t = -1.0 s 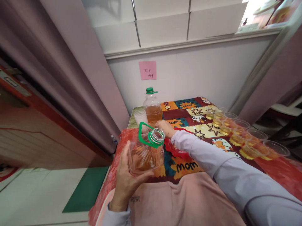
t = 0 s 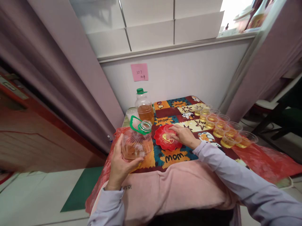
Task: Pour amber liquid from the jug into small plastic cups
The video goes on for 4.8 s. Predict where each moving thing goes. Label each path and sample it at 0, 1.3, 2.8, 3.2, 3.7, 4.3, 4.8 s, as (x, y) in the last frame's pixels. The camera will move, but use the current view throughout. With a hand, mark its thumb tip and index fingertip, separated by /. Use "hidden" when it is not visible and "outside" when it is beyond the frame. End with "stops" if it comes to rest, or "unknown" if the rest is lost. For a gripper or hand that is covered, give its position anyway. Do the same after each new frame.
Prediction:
left hand: (142, 156)/(122, 134) (147, 152)/(127, 132) (120, 153)/(123, 148) (119, 153)/(123, 149) (122, 152)/(120, 144) (121, 152)/(121, 146) (122, 151)/(123, 145)
right hand: (171, 135)/(169, 130) (156, 142)/(158, 126) (150, 153)/(150, 130) (150, 147)/(153, 126) (150, 145)/(154, 126) (151, 143)/(156, 127) (152, 142)/(155, 129)

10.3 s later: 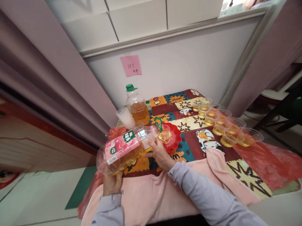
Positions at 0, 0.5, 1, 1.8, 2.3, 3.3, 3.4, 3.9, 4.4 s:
open plastic jug with green handle and pink label: (125, 148) (125, 149) (125, 149) (125, 149) (130, 148) (128, 143) (128, 143) (122, 143) (122, 144)
small clear plastic cup: (165, 133) (165, 133) (165, 133) (165, 133) (165, 133) (163, 133) (164, 133) (176, 131) (273, 153)
left hand: (109, 157)/(109, 150) (109, 157)/(109, 150) (108, 157)/(109, 148) (110, 157)/(111, 149) (100, 163)/(113, 149) (131, 159)/(113, 137) (130, 160)/(113, 137) (128, 158)/(108, 138) (127, 156)/(108, 137)
right hand: (148, 139)/(147, 136) (148, 139)/(147, 136) (148, 139)/(147, 137) (148, 140)/(148, 136) (143, 144)/(151, 130) (162, 135)/(166, 123) (161, 137)/(165, 126) (171, 133)/(176, 124) (263, 150)/(283, 146)

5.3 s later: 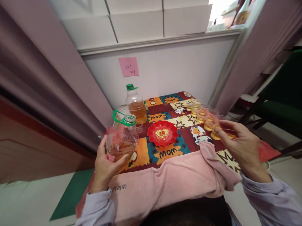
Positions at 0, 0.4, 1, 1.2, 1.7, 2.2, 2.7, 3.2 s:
open plastic jug with green handle and pink label: (122, 139) (121, 141) (123, 140) (125, 139) (125, 139) (128, 138) (137, 138) (135, 142)
small clear plastic cup: hidden (142, 126) (157, 129) (162, 131) stops
left hand: (126, 152)/(106, 136) (126, 153)/(105, 137) (127, 152)/(107, 136) (129, 152)/(109, 135) (130, 151)/(110, 134) (132, 151)/(113, 133) (137, 152)/(120, 133) (120, 145)/(112, 137)
right hand: (216, 129)/(218, 123) (143, 129)/(142, 127) (160, 128)/(159, 130) (164, 132)/(164, 133) (160, 134)/(164, 119) (147, 137)/(153, 120) (144, 148)/(145, 127) (143, 147)/(148, 127)

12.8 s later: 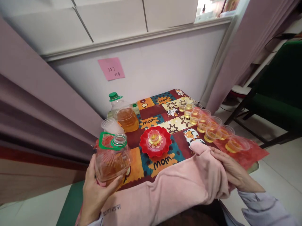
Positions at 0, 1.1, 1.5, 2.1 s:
small clear plastic cup: (154, 138) (154, 138) (154, 139) (163, 140)
pink towel: (163, 191) (155, 200) stops
right hand: (208, 153)/(203, 152) (160, 146)/(163, 135) (152, 143)/(155, 131) (157, 144)/(160, 132)

